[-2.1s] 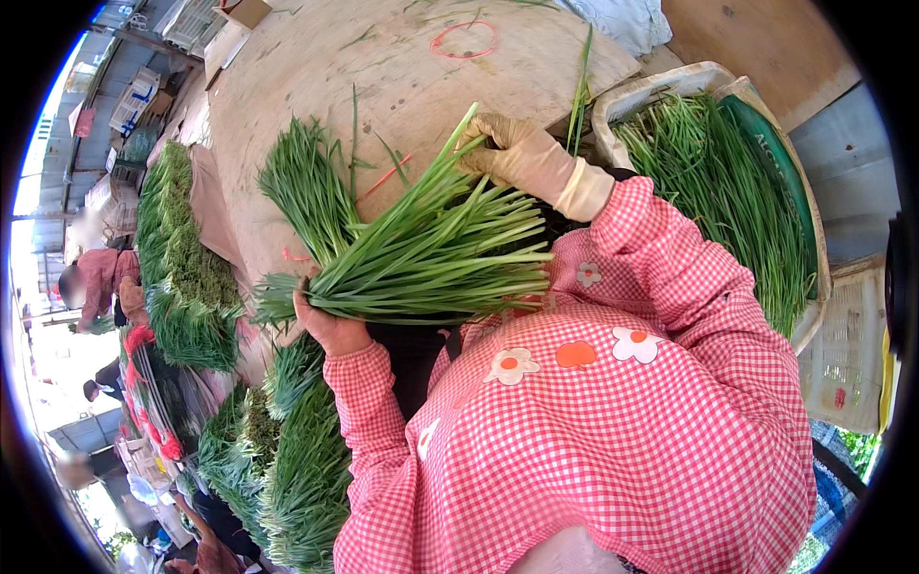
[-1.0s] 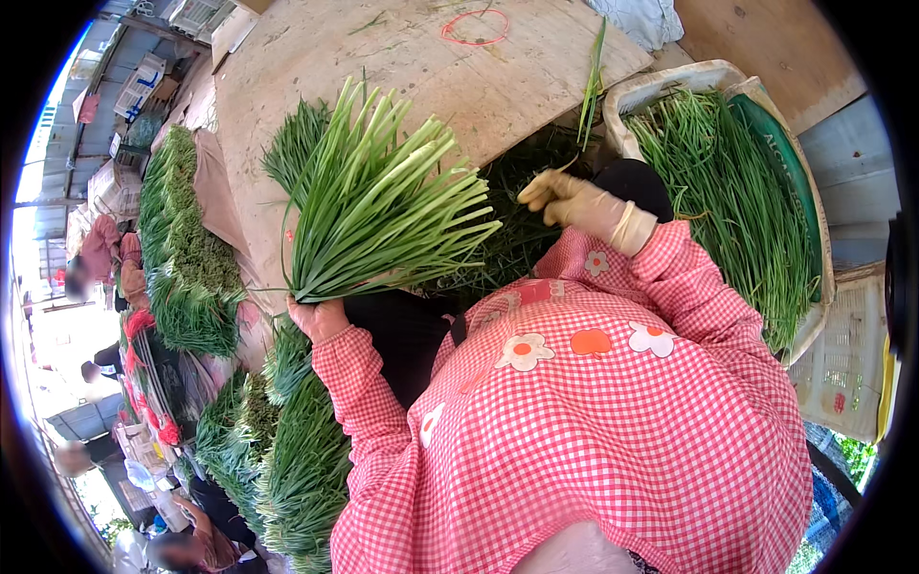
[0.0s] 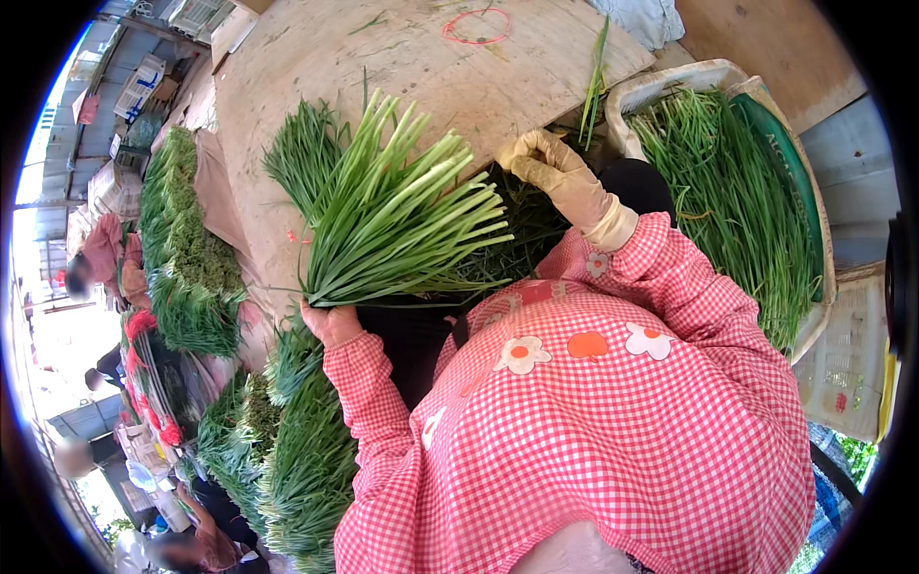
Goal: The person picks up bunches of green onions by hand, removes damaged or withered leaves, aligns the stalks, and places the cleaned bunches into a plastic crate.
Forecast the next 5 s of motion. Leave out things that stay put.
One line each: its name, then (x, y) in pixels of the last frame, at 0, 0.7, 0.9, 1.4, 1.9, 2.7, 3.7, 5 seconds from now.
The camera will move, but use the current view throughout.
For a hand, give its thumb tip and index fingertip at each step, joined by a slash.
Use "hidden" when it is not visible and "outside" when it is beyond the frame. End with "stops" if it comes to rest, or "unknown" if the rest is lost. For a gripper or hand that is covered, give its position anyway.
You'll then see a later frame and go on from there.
bunch of green onions: (388, 227) (391, 234) (394, 239) (424, 251) (425, 248) (419, 257) (409, 262) (424, 258)
left hand: (301, 290)/(305, 269) (311, 288)/(317, 263) (309, 290)/(317, 263) (317, 282)/(324, 271) (319, 284)/(327, 271) (312, 289)/(318, 279) (314, 285)/(322, 280) (318, 287)/(326, 278)
right hand: (508, 170)/(508, 172) (463, 212)/(461, 215) (492, 185)/(484, 207) (492, 211)/(475, 197) (564, 125)/(550, 140) (490, 210)/(474, 203) (486, 215)/(482, 229) (499, 213)/(482, 195)

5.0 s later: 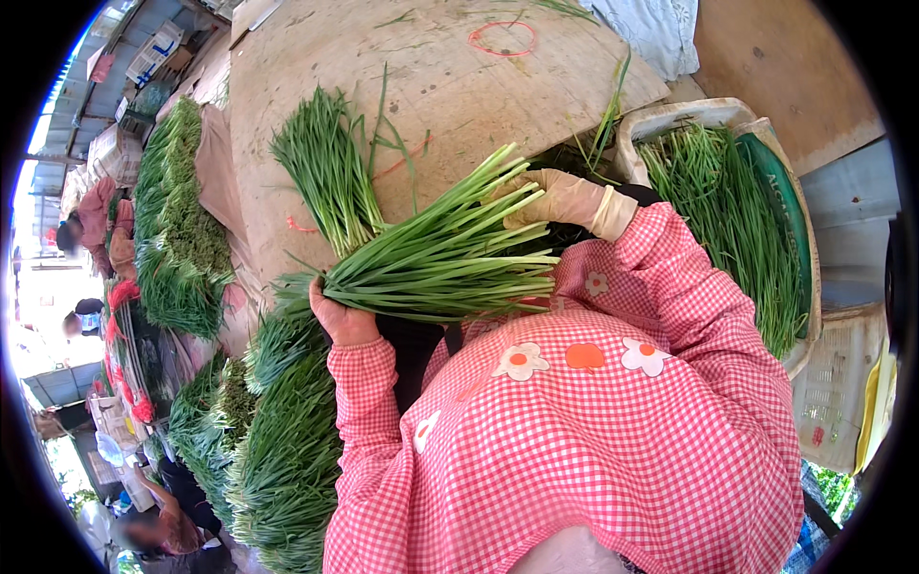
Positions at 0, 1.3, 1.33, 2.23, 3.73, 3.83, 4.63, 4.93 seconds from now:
bunch of green onions: (428, 258) (406, 238) (406, 237) (420, 247) (421, 238) (422, 237) (412, 221) (424, 220)
left hand: (315, 275)/(325, 267) (305, 276)/(313, 258) (304, 276)/(312, 257) (314, 263)/(325, 258) (304, 259)/(315, 249) (305, 259)/(316, 248) (298, 256)/(310, 232) (299, 252)/(312, 231)
right hand: (509, 222)/(493, 202) (571, 184)/(560, 168) (559, 187)/(548, 170) (484, 211)/(487, 200) (501, 197)/(504, 188) (486, 198)/(482, 194) (554, 224)/(549, 205) (553, 223)/(552, 218)

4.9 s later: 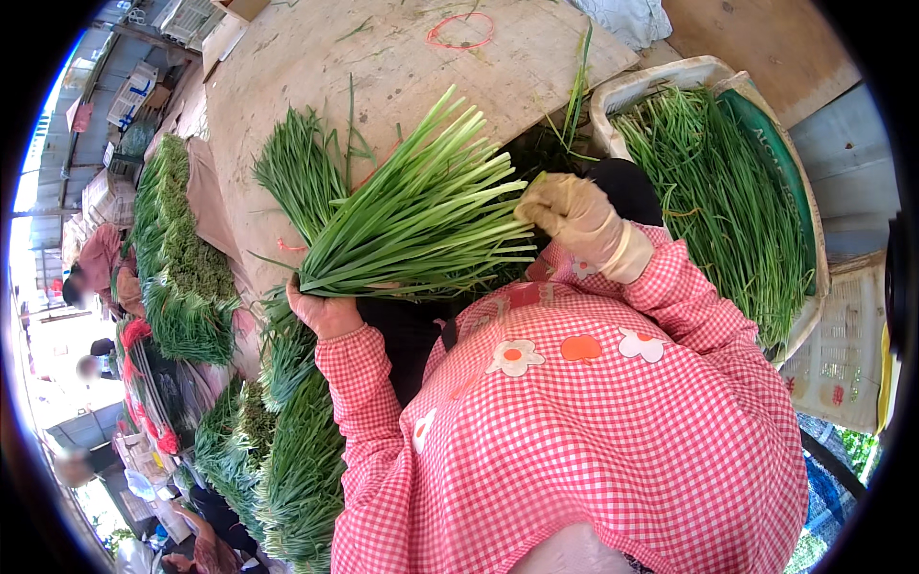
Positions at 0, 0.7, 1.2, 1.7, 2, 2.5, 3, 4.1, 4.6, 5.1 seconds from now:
bunch of green onions: (399, 227) (302, 235) (302, 263) (305, 269) (311, 266) (324, 267) (333, 265) (332, 280) (338, 280) (342, 277)
left hand: (289, 274)/(299, 252) (153, 249)/(160, 232) (161, 283)/(163, 264) (191, 259)/(194, 238) (198, 260)/(200, 242) (201, 280)/(202, 264) (220, 281)/(220, 266) (224, 288)/(228, 278) (230, 291)/(233, 282) (232, 287)/(235, 276)
right hand: (526, 211)/(525, 206) (508, 199)/(478, 181) (544, 161)/(530, 145) (430, 247)/(392, 240) (478, 277)/(465, 268) (504, 251)/(486, 249) (430, 237)/(437, 216) (453, 238)/(417, 235) (543, 220)/(542, 221) (485, 228)/(484, 216)

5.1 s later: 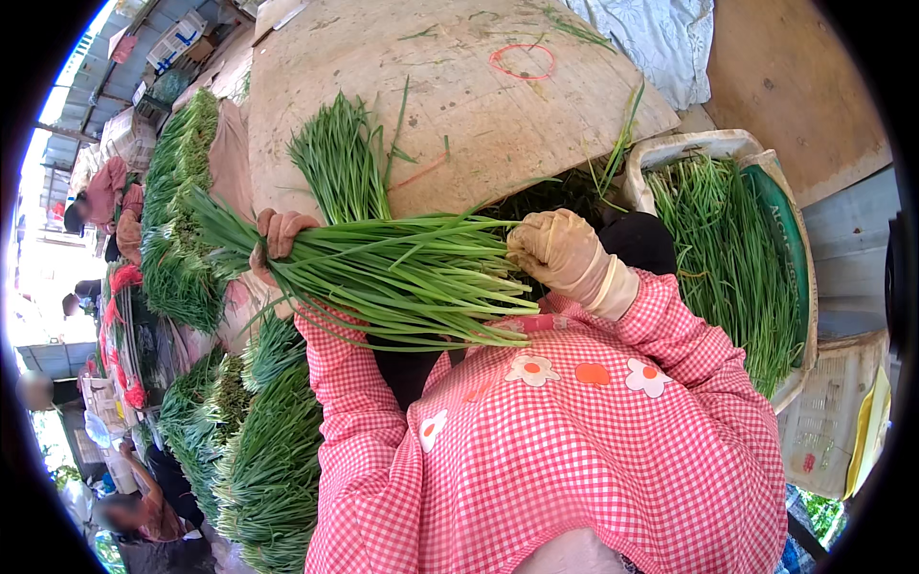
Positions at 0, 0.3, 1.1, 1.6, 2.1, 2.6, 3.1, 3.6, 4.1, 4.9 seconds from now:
bunch of green onions: (376, 270) (373, 271) (365, 262) (360, 269) (380, 271) (372, 277) (371, 275) (391, 265) (376, 272) (361, 257)
left hand: (258, 253)/(262, 242) (257, 249)/(263, 241) (247, 251)/(252, 240) (243, 256)/(246, 241) (261, 249)/(265, 237) (248, 254)/(251, 239) (249, 244)/(254, 231) (271, 227)/(275, 217) (260, 239)/(263, 230) (236, 254)/(240, 247)
right hand: (521, 254)/(522, 242) (541, 251)/(537, 239) (548, 261)/(548, 259) (544, 260)/(549, 254) (511, 251)/(508, 245) (559, 233)/(550, 211) (540, 241)/(540, 233) (468, 267)/(446, 245) (562, 280)/(560, 265) (575, 297)/(564, 287)

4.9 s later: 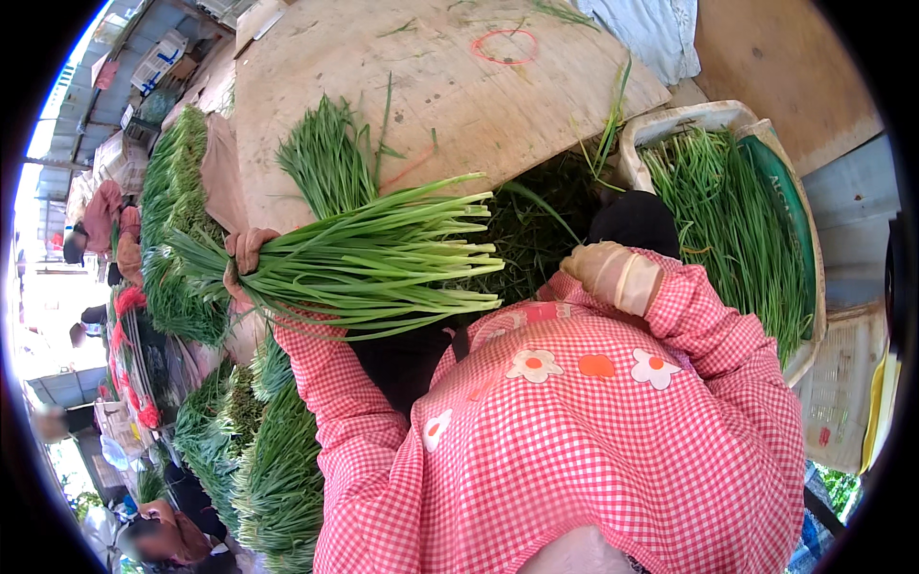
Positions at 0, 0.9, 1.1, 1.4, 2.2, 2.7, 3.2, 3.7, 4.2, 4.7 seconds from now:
bunch of green onions: (352, 263) (363, 273) (355, 275) (367, 273) (369, 278) (372, 282) (329, 259) (413, 158) (528, 161) (469, 188)
left hand: (227, 273)/(231, 266) (236, 273)/(238, 263) (230, 280)/(232, 269) (240, 275)/(242, 264) (243, 280)/(246, 269) (248, 275)/(251, 264) (263, 232)/(268, 223) (421, 117)/(418, 109) (412, 178)/(413, 144) (475, 248)/(507, 232)
right hand: (573, 282)/(562, 273) (505, 236)/(514, 232) (528, 232)/(530, 226) (495, 235)/(491, 224) (510, 238)/(494, 226) (500, 246)/(500, 242) (547, 260)/(515, 201) (423, 241)/(427, 133) (513, 137)/(495, 100) (458, 136)/(485, 129)

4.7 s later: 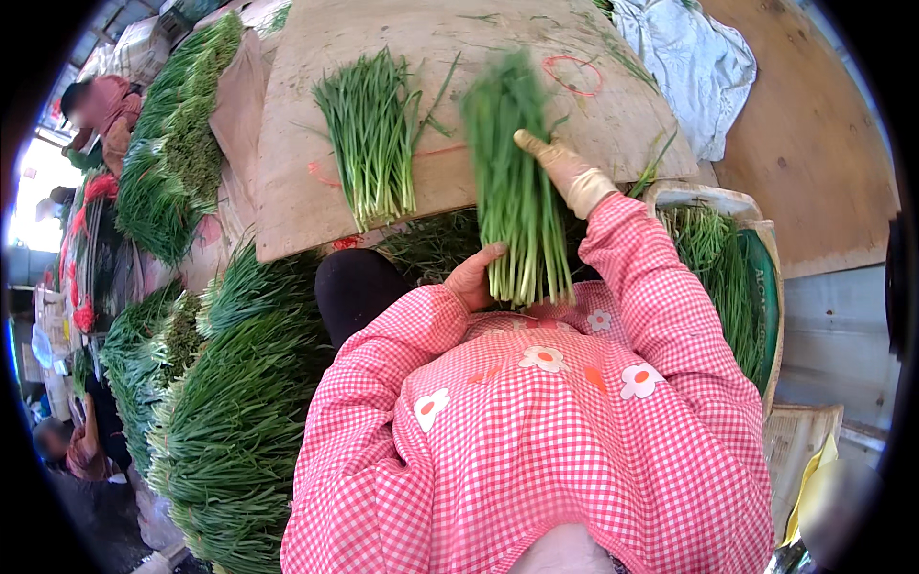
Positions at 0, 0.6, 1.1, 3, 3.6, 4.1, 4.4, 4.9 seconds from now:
bunch of green onions: (517, 187) (522, 180) (522, 180) (493, 176) (516, 166) (516, 165) (518, 164) (510, 172)
left hand: (506, 243)/(533, 240) (508, 244)/(532, 241) (510, 245)/(535, 248) (508, 250)/(509, 245) (506, 238)/(518, 244) (493, 230)/(501, 225) (496, 237)/(514, 240) (507, 254)/(522, 259)
right hand: (530, 136)/(546, 141) (565, 188)/(544, 192) (568, 210)/(537, 213) (735, 102)/(728, 120) (534, 233)/(531, 246) (519, 248)/(516, 233) (523, 240)/(505, 247) (518, 254)/(502, 305)

